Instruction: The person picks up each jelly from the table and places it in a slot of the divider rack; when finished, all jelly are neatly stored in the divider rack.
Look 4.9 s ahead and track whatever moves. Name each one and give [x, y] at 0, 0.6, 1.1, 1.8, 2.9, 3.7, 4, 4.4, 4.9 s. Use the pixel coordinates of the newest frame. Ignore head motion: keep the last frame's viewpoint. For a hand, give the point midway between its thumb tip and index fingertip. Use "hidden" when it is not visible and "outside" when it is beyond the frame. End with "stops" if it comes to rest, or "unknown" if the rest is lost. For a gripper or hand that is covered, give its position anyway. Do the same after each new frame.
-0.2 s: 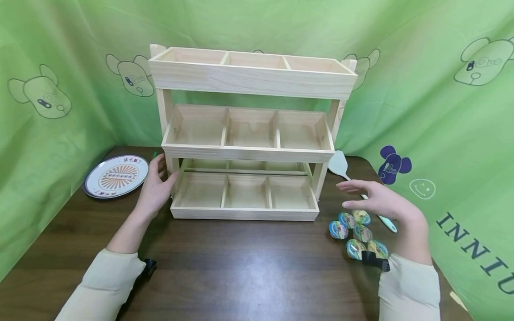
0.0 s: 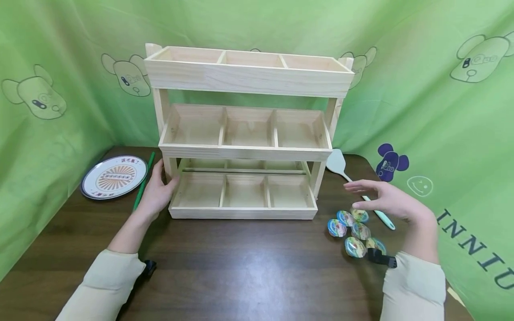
yellow jelly cup: [360, 214] [360, 214] [360, 214] [360, 214] [365, 204] [348, 194] [339, 194] [324, 194] [304, 192]
left hand: [171, 164] [173, 173] [178, 180] unknown
right hand: [354, 197] [370, 207] [369, 215] [362, 215] [369, 207] [350, 198] [340, 197] [326, 197] [306, 195]

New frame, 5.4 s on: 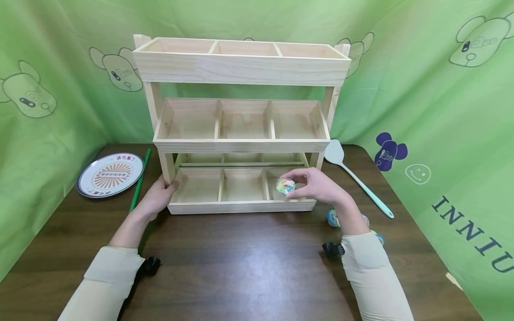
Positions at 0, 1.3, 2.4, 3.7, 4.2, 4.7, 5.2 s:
yellow jelly cup: [286, 185] [248, 186] [216, 179] [196, 181] [192, 181] [188, 182] [188, 180]
right hand: [287, 189] [249, 188] [216, 181] [195, 182] [192, 183] [189, 184] [188, 182]

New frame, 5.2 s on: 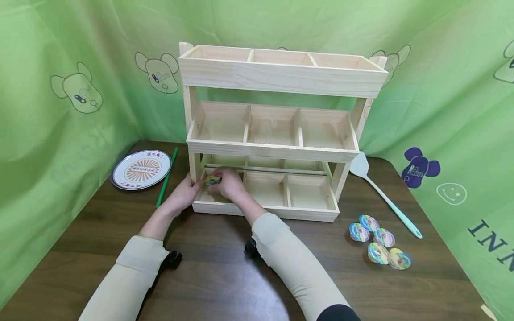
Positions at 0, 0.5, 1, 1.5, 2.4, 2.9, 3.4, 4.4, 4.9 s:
right hand: [212, 182] [216, 180] [225, 177] [241, 180] [284, 189] [331, 194] [360, 209] [374, 224] [372, 221]

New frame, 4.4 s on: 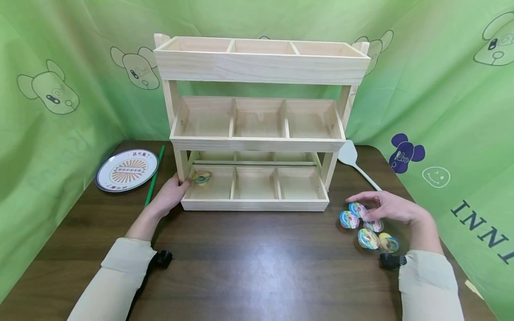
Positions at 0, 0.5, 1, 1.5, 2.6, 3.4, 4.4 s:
pink jelly cup with blue lid: [357, 210] [356, 206] [356, 204] [360, 196] [318, 188] [277, 182] [242, 183]
right hand: [363, 212] [361, 210] [360, 204] [363, 196] [320, 190] [278, 185] [242, 185]

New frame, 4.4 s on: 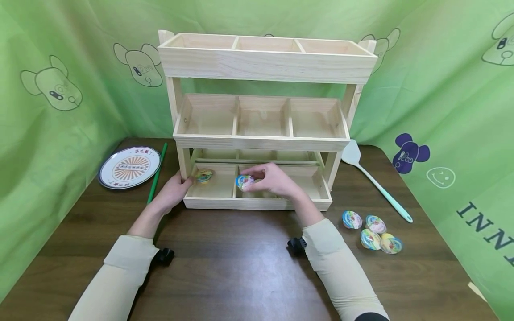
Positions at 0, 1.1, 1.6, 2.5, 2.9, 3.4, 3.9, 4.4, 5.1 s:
pink jelly cup with blue lid: [245, 182] [225, 180] [218, 184] [213, 188] stops
right hand: [244, 184] [224, 182] [217, 186] [214, 190] [217, 185] [238, 186] [261, 191] [287, 194] [330, 204]

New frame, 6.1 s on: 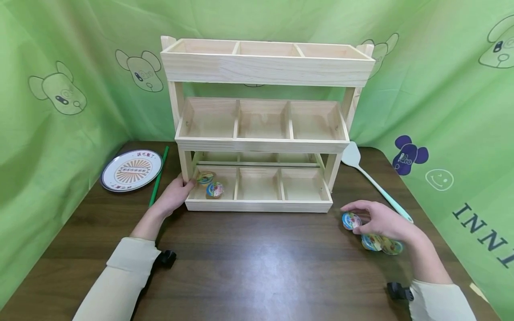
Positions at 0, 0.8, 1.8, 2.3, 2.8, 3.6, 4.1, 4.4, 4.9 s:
pink jelly cup with blue lid: [352, 220] [348, 215] [324, 195] [303, 190] [285, 186] [263, 182] [255, 179] [251, 178] [248, 178]
right hand: [352, 222] [351, 218] [325, 196] [304, 193] [285, 187] [263, 183] [255, 180] [252, 180] [248, 180]

